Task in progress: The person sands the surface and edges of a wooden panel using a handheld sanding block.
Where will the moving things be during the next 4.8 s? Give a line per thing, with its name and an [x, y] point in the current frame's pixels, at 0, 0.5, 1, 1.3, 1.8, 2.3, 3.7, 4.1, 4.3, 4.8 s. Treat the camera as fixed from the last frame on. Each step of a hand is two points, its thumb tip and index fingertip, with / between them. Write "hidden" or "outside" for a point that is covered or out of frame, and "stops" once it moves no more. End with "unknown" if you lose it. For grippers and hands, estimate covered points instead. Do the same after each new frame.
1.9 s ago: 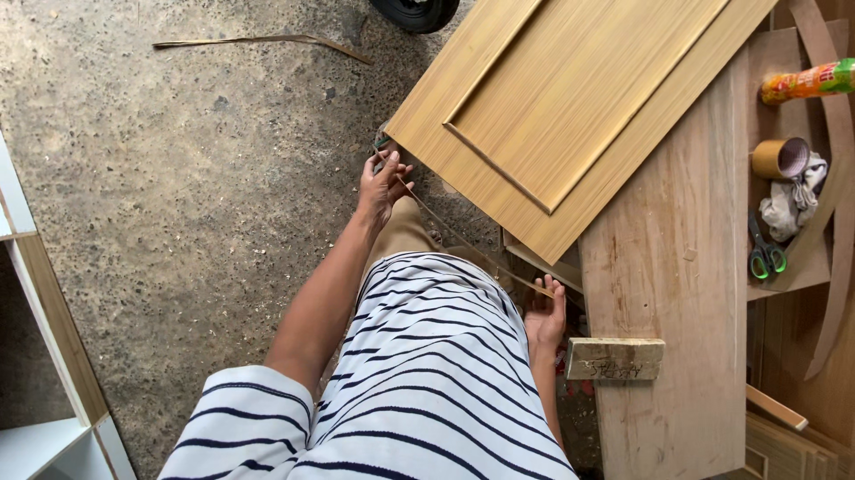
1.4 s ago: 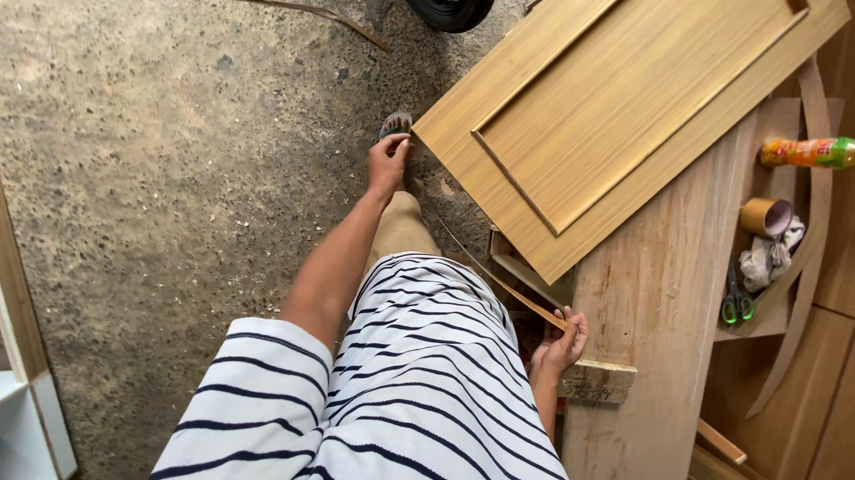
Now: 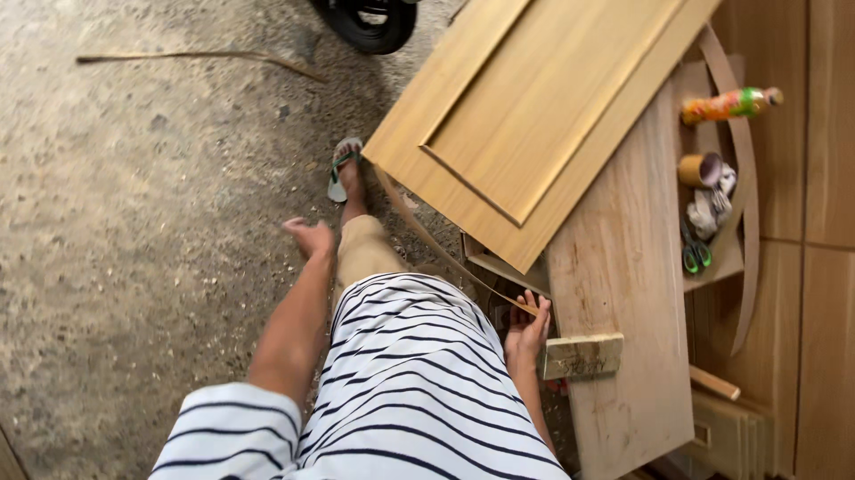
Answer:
thin wood-grain edge banding strip: [442, 253] [419, 263] [416, 260] [414, 257] [430, 263] [426, 249] [435, 233] stops
left hand: [321, 223]/[300, 222] [333, 265]/[335, 270] [329, 248]/[335, 247] [327, 243]/[331, 260] [352, 180]/[352, 176] [354, 185]/[353, 174] [369, 164]/[361, 156] stops
right hand: [549, 303]/[542, 298] [537, 293]/[532, 286] [532, 292]/[527, 285] [529, 286]/[524, 279] [527, 287]/[522, 281] [526, 288]/[524, 286] [518, 285]/[512, 284] stops

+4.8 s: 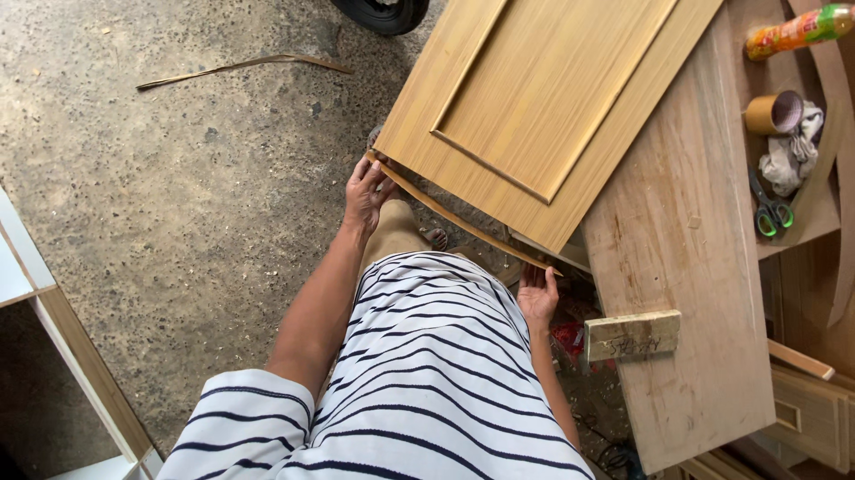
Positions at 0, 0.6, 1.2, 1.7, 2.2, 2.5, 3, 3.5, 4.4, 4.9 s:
thin wood-grain edge banding strip: [456, 220] [471, 245] [471, 245] [466, 245] [470, 245] [463, 236] [452, 238] [449, 233] [461, 217] [460, 215]
left hand: [378, 159]/[375, 151] [374, 145]/[376, 142] [369, 152]/[373, 152] [366, 150]/[373, 149] [360, 184]/[355, 182] [357, 200]/[353, 192] [342, 174]/[367, 172] [364, 178]/[365, 167] [362, 150]/[381, 151] [363, 147]/[382, 148]
right hand: [551, 266]/[545, 262] [574, 291]/[577, 282] [573, 288]/[574, 280] [565, 290]/[565, 281] [562, 287]/[562, 278] [561, 277]/[560, 268] [559, 279]/[563, 263] [550, 271]/[550, 259] [554, 265]/[550, 258] [553, 262]/[550, 256]

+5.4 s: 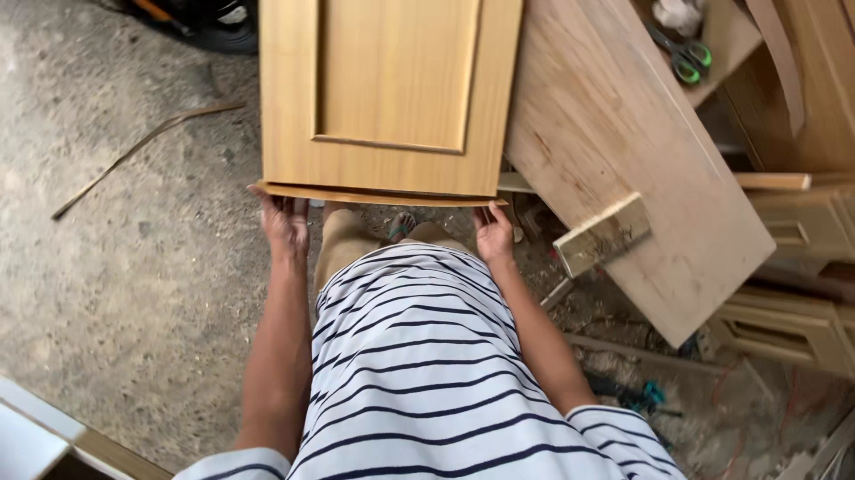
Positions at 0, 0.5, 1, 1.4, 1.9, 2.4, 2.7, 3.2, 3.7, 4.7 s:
thin wood-grain edge banding strip: [381, 199] [385, 196] [384, 196] [382, 193] [387, 191] [392, 189] [390, 190] [400, 194] stops
wooden sanding block: [603, 235] [603, 235] [603, 235] [603, 235] [603, 235] [603, 235] [603, 235] [603, 235] [598, 231] [267, 285]
left hand: [250, 182]/[275, 172] [251, 180]/[273, 175] [249, 180]/[272, 176] [246, 189]/[271, 180] [341, 193]/[338, 185] [343, 193]/[338, 182] [341, 189]/[368, 184] [308, 246]/[307, 243] [239, 204]/[238, 193] [227, 249]/[251, 236]
right hand: [492, 202]/[489, 197] [493, 201]/[493, 195] [494, 202]/[493, 195] [495, 200]/[494, 194] [497, 195]/[495, 193] [491, 199]/[484, 200] [482, 192]/[473, 193] [569, 241]/[592, 241] [605, 239]/[600, 242] [255, 293]/[277, 296]

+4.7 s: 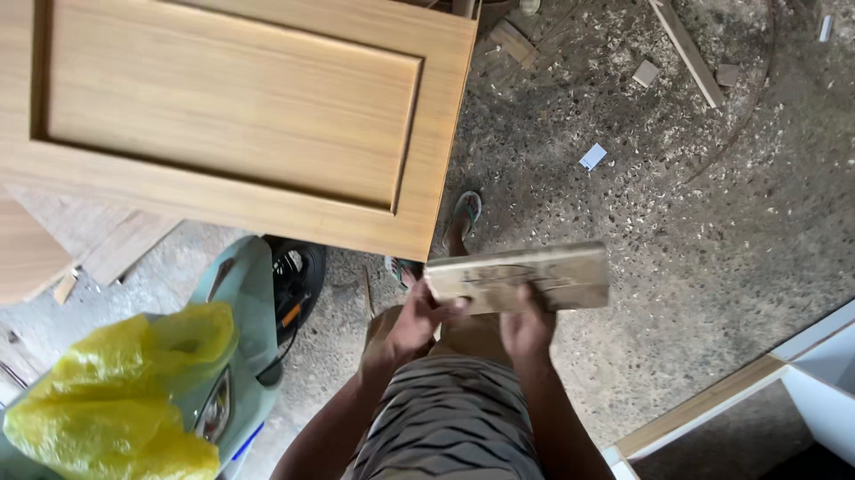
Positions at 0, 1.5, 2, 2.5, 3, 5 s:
wooden sanding block: [517, 279] [510, 61] [507, 52] [462, 229] [459, 223] [471, 210]
left hand: [475, 301]/[468, 280] outside [332, 0]/outside [339, 2]/outside [332, 2]/outside [309, 25]/[308, 15]
right hand: [522, 290]/[530, 273] [483, 51]/[506, 26] [486, 47]/[510, 21] [457, 203]/[461, 201] [460, 196]/[472, 205] [466, 187]/[478, 175]

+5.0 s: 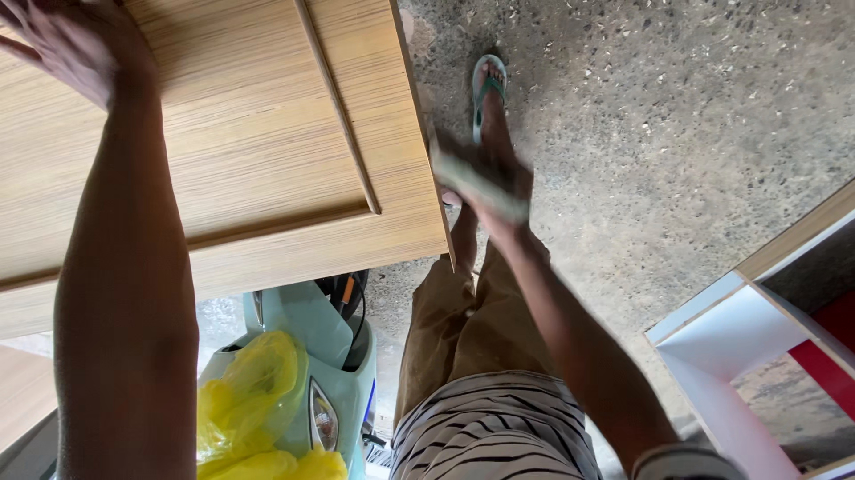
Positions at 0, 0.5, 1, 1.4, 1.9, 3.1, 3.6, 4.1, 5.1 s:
wooden sanding block: [478, 177] [510, 252] outside outside outside outside outside [466, 76] [475, 131]
right hand: [454, 165]/[465, 140] [489, 244]/[494, 229] outside outside outside outside outside [485, 56]/[471, 52] [494, 88]/[496, 112]

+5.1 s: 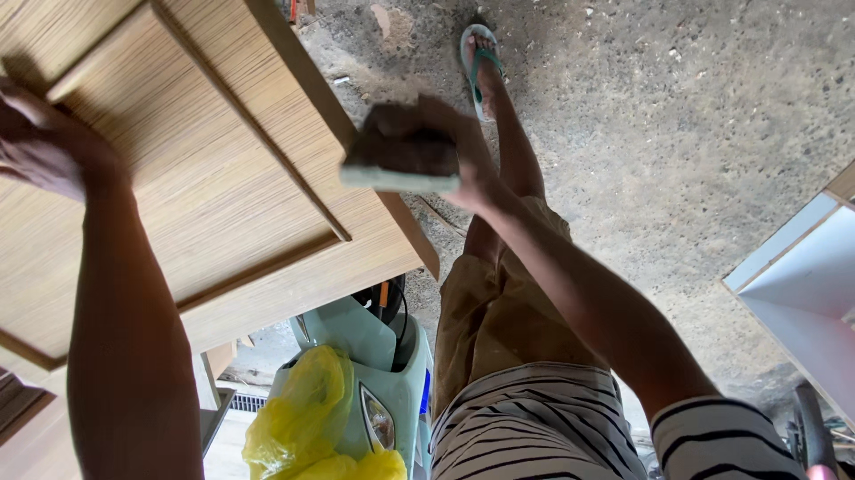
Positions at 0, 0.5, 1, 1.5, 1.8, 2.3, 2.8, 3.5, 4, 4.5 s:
wooden sanding block: [401, 163] [486, 266] [440, 148] outside [362, 16] outside outside [405, 90] [384, 55] [421, 93]
left hand: outside/[24, 81] [0, 96]/outside outside outside outside outside outside [5, 93]/outside [5, 98]/outside [8, 101]/[37, 100]
right hand: [407, 115]/[418, 137] [480, 272]/[476, 255] [397, 166]/[403, 139] outside [332, 50]/[346, 16] outside outside [377, 123]/[384, 105] [370, 101]/[375, 63] [393, 134]/[404, 88]

